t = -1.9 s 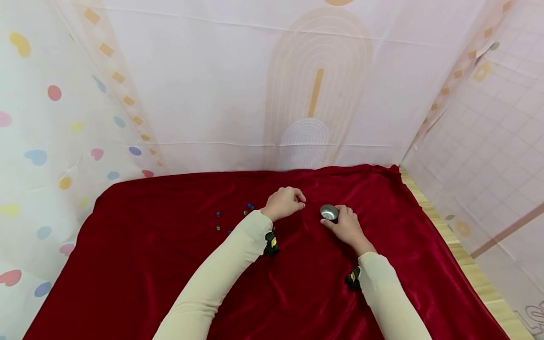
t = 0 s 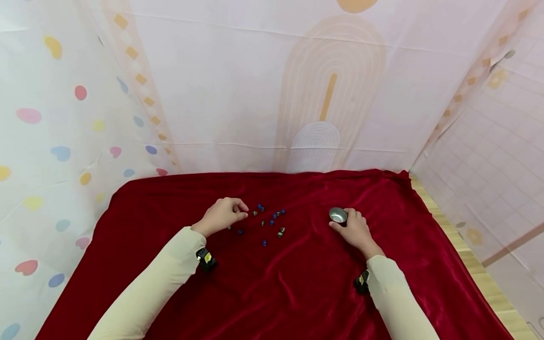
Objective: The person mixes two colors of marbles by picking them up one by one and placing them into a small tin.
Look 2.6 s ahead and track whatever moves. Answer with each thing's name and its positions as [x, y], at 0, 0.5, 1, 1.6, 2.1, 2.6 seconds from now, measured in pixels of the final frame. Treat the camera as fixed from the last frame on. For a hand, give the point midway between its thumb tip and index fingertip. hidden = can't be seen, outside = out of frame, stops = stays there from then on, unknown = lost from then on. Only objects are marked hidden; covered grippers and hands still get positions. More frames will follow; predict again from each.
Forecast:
green glass marble: [230, 230] [229, 228] [228, 227] [231, 223] [252, 209] [277, 206]
left hand: [236, 214] [223, 222] [218, 227] [221, 223] [242, 210] [266, 207]

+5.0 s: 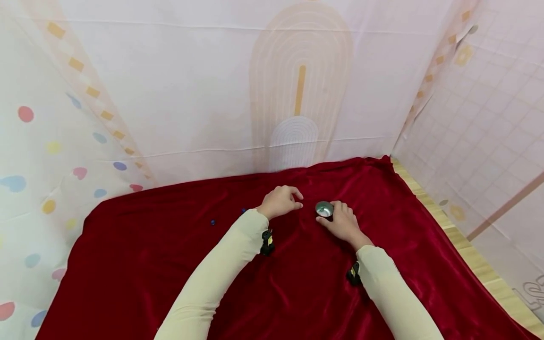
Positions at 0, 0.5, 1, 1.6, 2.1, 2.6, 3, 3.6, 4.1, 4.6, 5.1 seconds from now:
blue glass marble: [212, 222] [212, 222] [212, 222] [212, 222] [212, 222] [212, 222] [213, 220] [231, 206] [259, 197] [289, 196] [304, 199]
left hand: [289, 202] [263, 200] [232, 204] [211, 211] [202, 221] [201, 224] [202, 221] [221, 208] [248, 200] [276, 199] [292, 201]

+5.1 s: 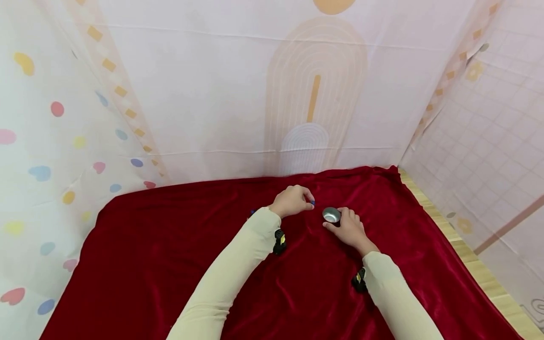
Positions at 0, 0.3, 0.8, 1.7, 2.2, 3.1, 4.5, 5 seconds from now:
blue glass marble: [313, 203] [323, 207] [329, 211] [332, 219] stops
green glass marble: [248, 219] [248, 219] [248, 219] [248, 219] [248, 219] hidden [251, 218] [265, 212]
left hand: [301, 205] [310, 208] [317, 213] [291, 205] [263, 202] [239, 215] [240, 219] [255, 213]

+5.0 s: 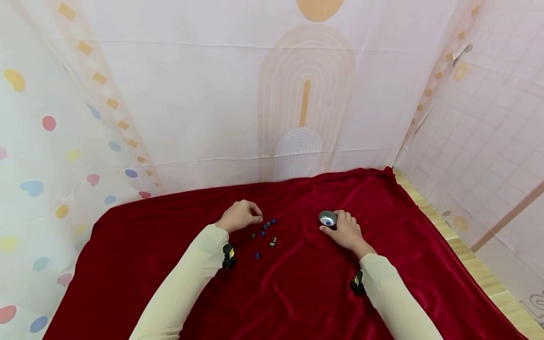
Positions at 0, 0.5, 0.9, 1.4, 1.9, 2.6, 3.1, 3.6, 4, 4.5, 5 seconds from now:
green glass marble: [260, 217] [274, 213] [284, 209] [302, 209] [316, 213] [324, 217] hidden hidden hidden hidden hidden
left hand: [250, 218] [263, 214] [272, 211] [290, 211] [304, 215] [311, 217] [301, 213] [271, 208] [254, 210] [238, 217] [236, 217]

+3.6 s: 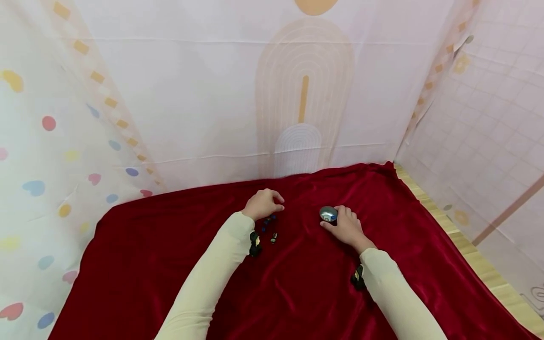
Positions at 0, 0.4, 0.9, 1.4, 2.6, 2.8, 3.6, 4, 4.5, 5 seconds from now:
blue glass marble: [250, 215] [250, 215] [250, 215] [250, 215] [247, 210] [249, 208] [279, 205] [292, 206] [312, 207] [324, 212]
left hand: [272, 205] [254, 207] [239, 214] [237, 215] [236, 212] [238, 210] [267, 208] [281, 207] [299, 209] [310, 211]

